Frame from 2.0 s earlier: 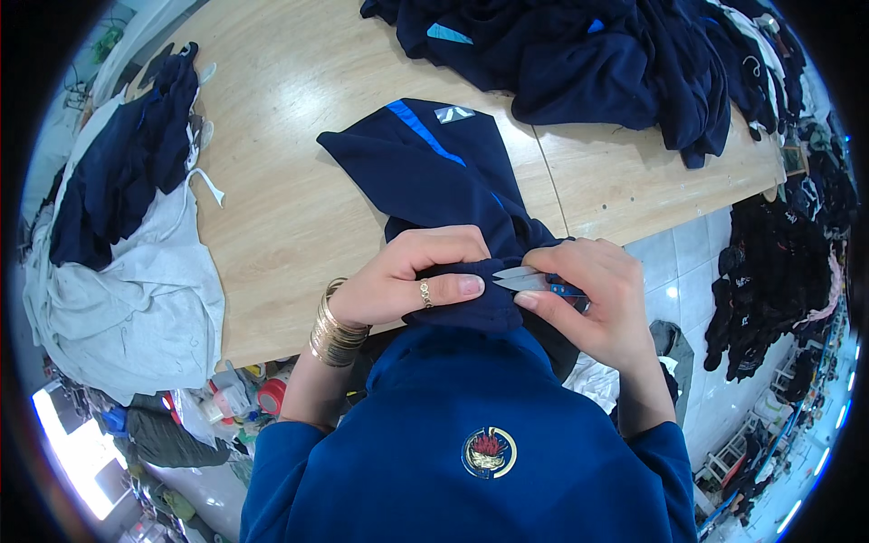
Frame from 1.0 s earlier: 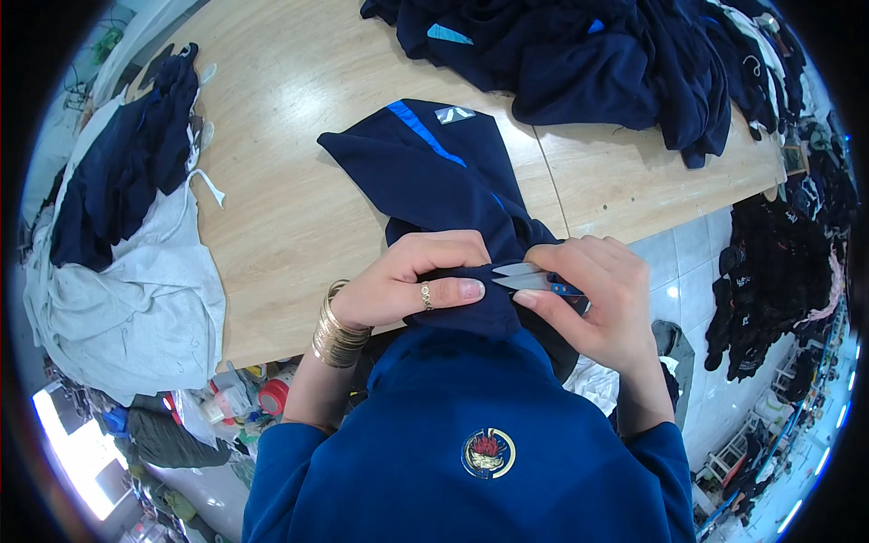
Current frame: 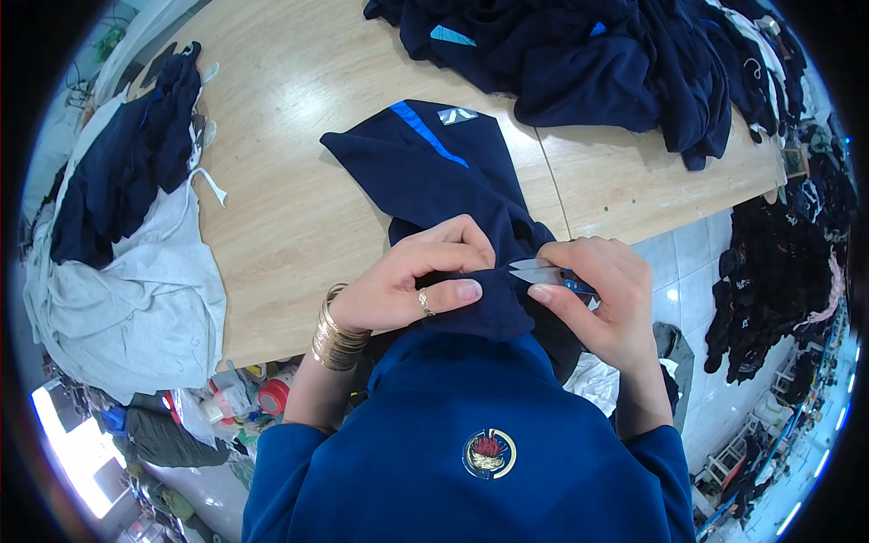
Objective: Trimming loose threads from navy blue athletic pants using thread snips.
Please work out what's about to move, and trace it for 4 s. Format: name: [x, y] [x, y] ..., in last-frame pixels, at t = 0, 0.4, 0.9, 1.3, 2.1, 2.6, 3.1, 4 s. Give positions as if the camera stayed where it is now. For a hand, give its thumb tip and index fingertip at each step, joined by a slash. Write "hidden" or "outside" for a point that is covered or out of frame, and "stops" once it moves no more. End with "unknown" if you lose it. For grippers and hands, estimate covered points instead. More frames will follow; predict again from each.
blue-handled thread snips: [555, 277] [548, 291] [542, 295] [546, 292] [542, 295] [541, 293] [546, 286] [539, 292]
right hand: [533, 288]/[551, 262] [531, 306]/[544, 275] [525, 307]/[538, 279] [529, 301]/[541, 276] [525, 308]/[538, 283] [526, 304]/[542, 279] [529, 301]/[544, 278] [521, 303]/[533, 275]

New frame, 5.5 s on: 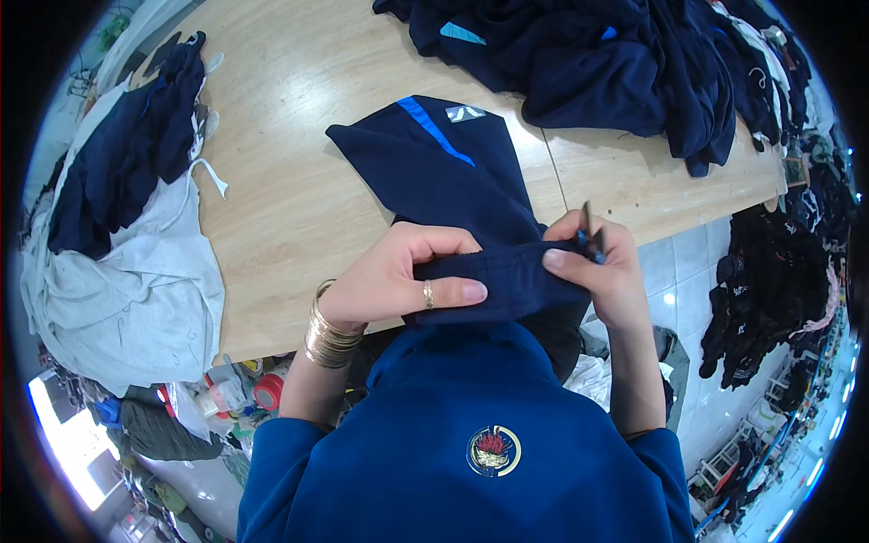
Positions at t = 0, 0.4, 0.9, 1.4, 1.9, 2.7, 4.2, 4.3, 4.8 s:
blue-handled thread snips: [591, 236] [551, 255] [554, 281] [548, 284] [553, 280] [553, 279] [554, 265] [553, 271] [555, 281]
left hand: [481, 278]/[486, 277] [488, 261]/[500, 252] [487, 267]/[495, 262] [489, 272]/[499, 262] [488, 271]/[501, 260] [489, 263]/[494, 262] [484, 260]/[504, 264] [478, 252]/[501, 257] [476, 248]/[498, 254]
right hand: [544, 262]/[545, 253] [515, 259]/[528, 231] [531, 301]/[550, 275] [523, 305]/[546, 276] [529, 299]/[556, 272] [533, 298]/[555, 271] [533, 282]/[556, 261] [532, 285]/[554, 266] [535, 302]/[556, 273]

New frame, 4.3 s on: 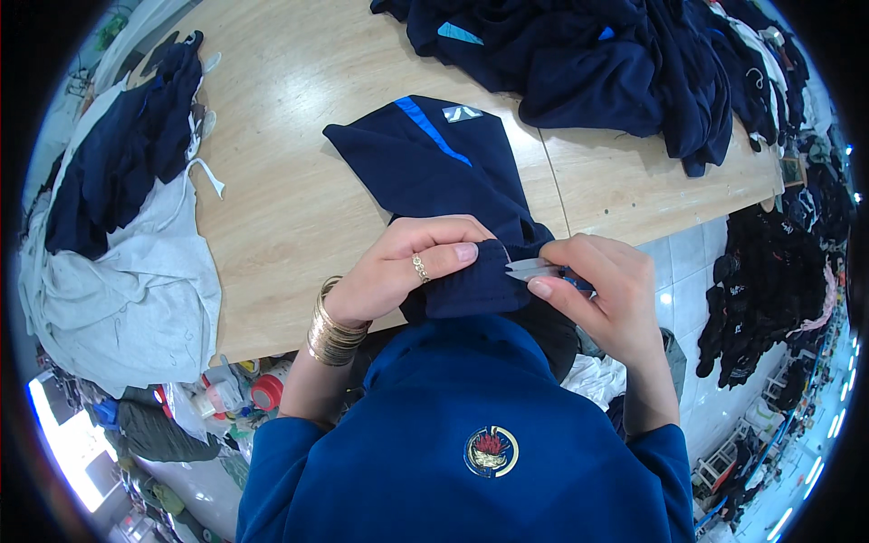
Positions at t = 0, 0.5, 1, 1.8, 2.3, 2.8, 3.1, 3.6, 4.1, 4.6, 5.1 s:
navy athletic pants with blue stripe: [456, 198] [457, 198] [469, 208] [477, 216] [480, 216] [478, 219] [442, 201] [453, 185] [454, 187] [447, 181] [439, 184]
blue-handled thread snips: [550, 270] [551, 281] [646, 200] [677, 193] [675, 198] [676, 203] [587, 203] [666, 220] [662, 233] [599, 211] [612, 252]
left hand: [474, 252]/[497, 256] [473, 248]/[494, 253] [443, 271]/[468, 243] [340, 241]/[373, 225] [333, 239]/[363, 223] unknown
right hand: [529, 285]/[550, 265] [532, 302]/[553, 272] [599, 220]/[604, 222] [658, 189]/[646, 194] [647, 195]/[646, 202] [646, 211]/[644, 216] [557, 224]/[575, 200] [634, 195]/[658, 200] [626, 200]/[655, 215] [574, 199]/[594, 182] [564, 223]/[600, 223]

